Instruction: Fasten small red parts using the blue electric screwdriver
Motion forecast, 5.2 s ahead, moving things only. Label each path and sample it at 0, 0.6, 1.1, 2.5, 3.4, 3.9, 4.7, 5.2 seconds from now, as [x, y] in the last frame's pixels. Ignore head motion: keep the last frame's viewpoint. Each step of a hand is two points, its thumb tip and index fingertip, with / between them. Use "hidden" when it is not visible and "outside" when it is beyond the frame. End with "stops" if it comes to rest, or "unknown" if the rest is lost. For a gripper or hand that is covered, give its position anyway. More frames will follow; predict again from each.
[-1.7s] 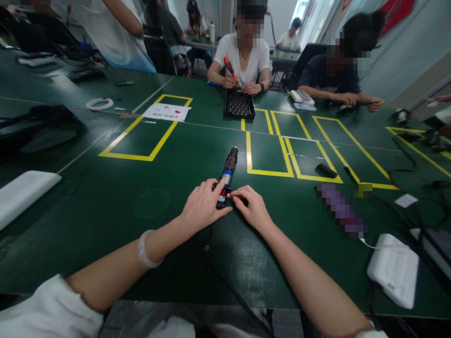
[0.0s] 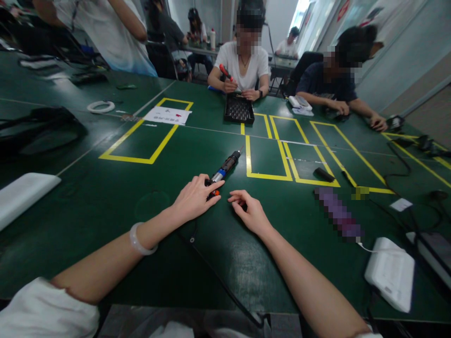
blue and black electric screwdriver: [221, 174] [178, 160] [141, 149] [144, 150] [144, 150] [146, 149] [218, 172] [230, 178]
small red part: [216, 192] [175, 177] [141, 163] [229, 201] stops
left hand: [218, 196]/[223, 181] [179, 179]/[180, 165] [147, 163]/[140, 154] [230, 197]/[222, 218] [186, 170]/[181, 159] [152, 171]/[140, 155] [217, 200]/[217, 176] [225, 208]/[227, 182]

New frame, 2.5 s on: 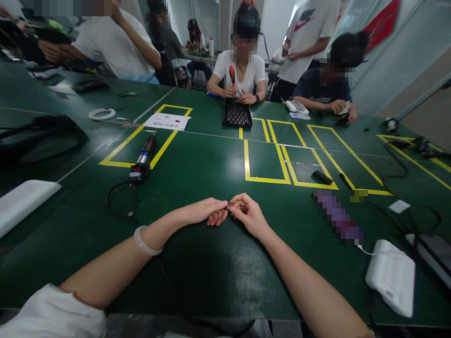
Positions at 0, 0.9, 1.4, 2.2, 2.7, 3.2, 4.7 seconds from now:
blue and black electric screwdriver: [144, 157] [144, 157] [146, 154] [218, 177] [229, 182] [228, 182] [195, 169]
small red part: [228, 206] [227, 206] [227, 205] [228, 205] [230, 207] [229, 206] [191, 188]
left hand: [230, 202]/[222, 222] [186, 175]/[181, 165] [152, 176]/[141, 161] [217, 205]/[216, 180] [225, 212]/[227, 186] [225, 212]/[225, 186] [195, 190]/[191, 169]

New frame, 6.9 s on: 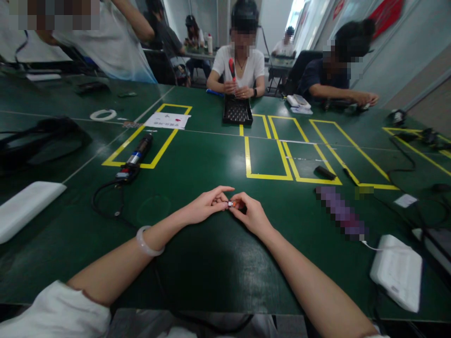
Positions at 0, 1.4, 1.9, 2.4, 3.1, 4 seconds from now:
blue and black electric screwdriver: [136, 156] [142, 147] [143, 155] [209, 173] [235, 181] [208, 171]
small red part: [230, 204] [228, 203] [226, 203] [227, 202] [232, 202] [204, 190]
left hand: [229, 205]/[234, 191] [168, 169]/[156, 153] [149, 176]/[139, 162] [208, 197]/[207, 176] [229, 207]/[232, 184] [205, 191]/[202, 171]

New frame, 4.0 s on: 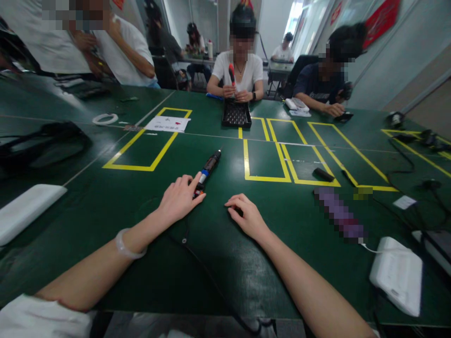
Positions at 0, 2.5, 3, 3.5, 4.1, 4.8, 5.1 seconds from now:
blue and black electric screwdriver: [205, 174] [136, 158] stops
small red part: [202, 192] [135, 174] [135, 174] [135, 174] [167, 175] [227, 200] [227, 202]
right hand: [231, 210]/[225, 208] [228, 213]/[222, 211] [228, 211]/[223, 211] [228, 212]/[223, 211] [228, 211]/[223, 209] [229, 207]/[230, 197] [230, 205]/[229, 204]

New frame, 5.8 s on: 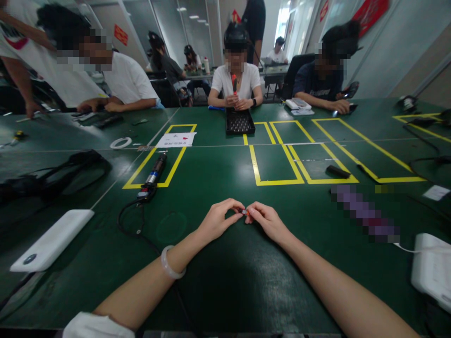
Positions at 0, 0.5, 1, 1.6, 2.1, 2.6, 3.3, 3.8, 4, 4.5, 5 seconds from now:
blue and black electric screwdriver: [153, 176] [153, 176] [153, 176] [192, 178] [240, 190] [242, 191] [240, 190] [192, 180] [170, 178] [159, 177] [161, 176]
small red part: [244, 212] [243, 214] [241, 214] [240, 214] [245, 210] [243, 212] [237, 211] [188, 198] [169, 195] [158, 193] [165, 184]
left hand: [242, 215]/[245, 211] [243, 217]/[245, 214] [161, 189]/[149, 178] [196, 201]/[188, 186] [238, 219]/[235, 196] [241, 221]/[239, 198] [239, 214]/[236, 192] [192, 200]/[185, 183] [172, 195]/[163, 183] [162, 194]/[156, 186] [172, 186]/[170, 184]

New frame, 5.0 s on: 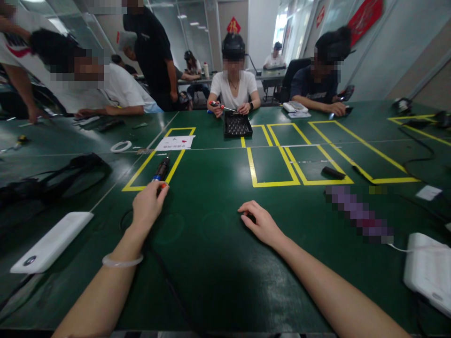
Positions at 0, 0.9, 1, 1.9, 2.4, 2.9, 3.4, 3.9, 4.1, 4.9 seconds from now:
blue and black electric screwdriver: [159, 178] [157, 179] [157, 179] [157, 178] [163, 179] [217, 186] [235, 191] [236, 190] [236, 190] [214, 185]
small red part: [163, 186] [240, 211] [240, 212] [238, 214] [237, 215] [238, 215] [242, 211] [239, 211] [239, 211] [212, 205]
left hand: [169, 188]/[168, 186] [241, 212]/[239, 210] [241, 213]/[240, 211] [164, 193]/[150, 181] [170, 197]/[161, 190] [219, 212]/[214, 191] [237, 218]/[234, 195] [238, 217]/[236, 195] [238, 217]/[236, 195] [216, 206]/[211, 186]

